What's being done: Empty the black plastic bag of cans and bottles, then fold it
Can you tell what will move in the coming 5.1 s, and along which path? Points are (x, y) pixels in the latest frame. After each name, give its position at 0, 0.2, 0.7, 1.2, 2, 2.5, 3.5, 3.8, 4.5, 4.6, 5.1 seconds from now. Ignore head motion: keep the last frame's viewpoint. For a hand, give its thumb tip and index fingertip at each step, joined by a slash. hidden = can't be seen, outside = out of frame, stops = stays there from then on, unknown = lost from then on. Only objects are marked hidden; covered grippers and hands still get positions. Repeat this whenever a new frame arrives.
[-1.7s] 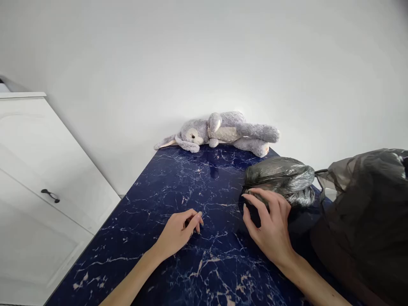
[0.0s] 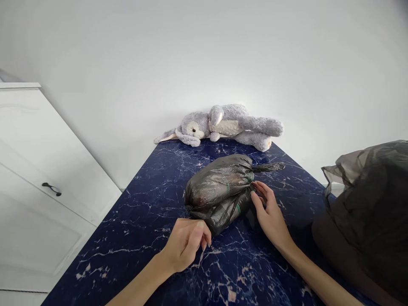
black plastic bag: (221, 192) (219, 193) (219, 198) (221, 196) (214, 187) (209, 189) (209, 189) (210, 188) (212, 183) (212, 182) (210, 179)
left hand: (201, 224)/(211, 247) (196, 223)/(210, 254) (191, 243)/(211, 266) (190, 224)/(202, 251) (204, 217)/(206, 208) (212, 229)/(221, 213) (207, 223)/(212, 221) (207, 222)/(212, 216) (198, 208)/(197, 214) (194, 204)/(191, 213) (173, 191)/(172, 197)
right hand: (253, 193)/(255, 182) (252, 193)/(253, 183) (255, 192)/(256, 187) (254, 197)/(254, 192) (246, 206)/(240, 208) (229, 221)/(223, 213) (226, 225)/(221, 218) (227, 223)/(227, 220) (249, 199)/(249, 201) (254, 196)/(253, 197) (259, 192)/(258, 196)

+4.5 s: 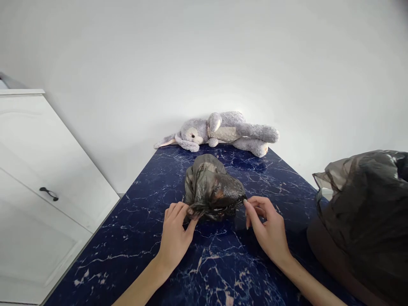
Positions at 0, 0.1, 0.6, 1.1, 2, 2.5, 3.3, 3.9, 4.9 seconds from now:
black plastic bag: (212, 189) (211, 187) (209, 184) (210, 186) (208, 186) (205, 183) (207, 193) (200, 202) (215, 226)
orange soda can: hidden hidden hidden hidden hidden hidden (199, 198) (199, 198) (206, 220)
left hand: (198, 213)/(197, 218) (194, 209)/(191, 218) (174, 196)/(172, 202) (189, 210)/(188, 199) (205, 223)/(207, 211) (200, 216)/(194, 195) (197, 218)/(200, 218) (185, 207)/(179, 185) (213, 231)/(214, 210)
right hand: (247, 204)/(247, 206) (251, 201)/(251, 202) (256, 198)/(256, 201) (238, 217)/(242, 208) (228, 222)/(220, 208) (231, 219)/(225, 200) (234, 226)/(244, 243) (224, 237)/(239, 263) (246, 210)/(247, 202)

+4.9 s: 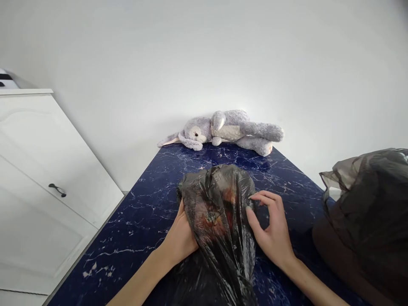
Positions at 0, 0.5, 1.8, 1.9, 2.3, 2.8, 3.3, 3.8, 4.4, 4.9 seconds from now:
black plastic bag: (219, 223) (203, 221) (200, 223) (200, 223) (200, 224) (200, 224) (200, 224) (201, 221) (205, 222) (205, 220)
orange soda can: (210, 217) (179, 197) (141, 183) (143, 183) (145, 186) (137, 189) (140, 189) stops
left hand: (217, 228)/(218, 207) (181, 201)/(180, 188) (150, 183)/(127, 177) (151, 182)/(131, 176) (152, 183)/(138, 171) (149, 184)/(126, 172) (153, 185)/(127, 176) (166, 195)/(159, 215) (184, 209)/(191, 206) (193, 215)/(185, 195)
right hand: (250, 208)/(252, 200) (248, 209)/(246, 204) (243, 215)/(239, 211) (244, 215)/(239, 211) (243, 214)/(238, 211) (243, 215)/(237, 211) (243, 214)/(238, 212) (242, 213)/(238, 211) (242, 215)/(237, 212) (240, 216)/(234, 210)

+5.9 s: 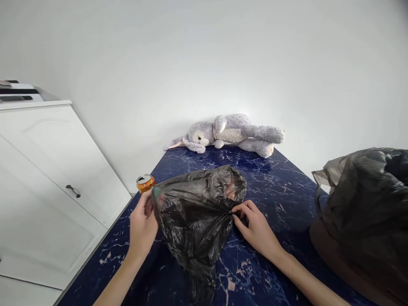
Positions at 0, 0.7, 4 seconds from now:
black plastic bag: (200, 221) (196, 224) (216, 257)
clear water bottle with teal cap: (167, 204) (121, 207) (126, 203)
left hand: (164, 197)/(162, 188) (111, 184)/(111, 180) (83, 274)/(109, 250)
right hand: (235, 215)/(232, 214) (235, 215)/(232, 215) (256, 195)/(254, 196)

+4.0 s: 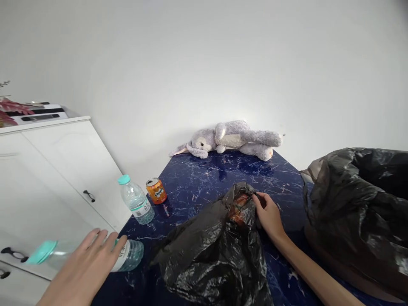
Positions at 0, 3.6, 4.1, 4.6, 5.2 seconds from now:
black plastic bag: (217, 251) (222, 243) (222, 244) (218, 242) (209, 230)
clear water bottle with teal cap: (99, 255) (126, 220) stops
orange soda can: (239, 210) (110, 269) (112, 263) (114, 256) (114, 256)
left hand: (106, 258)/(126, 241) (116, 246)/(97, 228) unknown
right hand: (253, 194)/(252, 196) (257, 193)/(256, 196) (258, 192)/(257, 195) (245, 198)/(249, 189) (248, 204)/(250, 190)

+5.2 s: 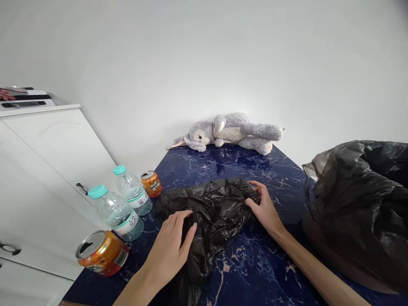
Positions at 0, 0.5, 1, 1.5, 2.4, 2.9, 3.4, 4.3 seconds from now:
black plastic bag: (205, 224) (202, 226) (205, 232) (207, 225) (203, 220) (199, 230) (205, 247) (209, 249)
left hand: (193, 227)/(193, 213) (210, 271)/(218, 254) (207, 246)/(205, 217) (219, 221)/(216, 201) (188, 259)/(197, 228) unknown
right hand: (246, 198)/(248, 184) (245, 198)/(248, 179) (226, 216)/(225, 194) (235, 201)/(231, 185) (232, 208)/(237, 192) (232, 214)/(236, 195) (268, 274)/(256, 237) (262, 262)/(253, 234)

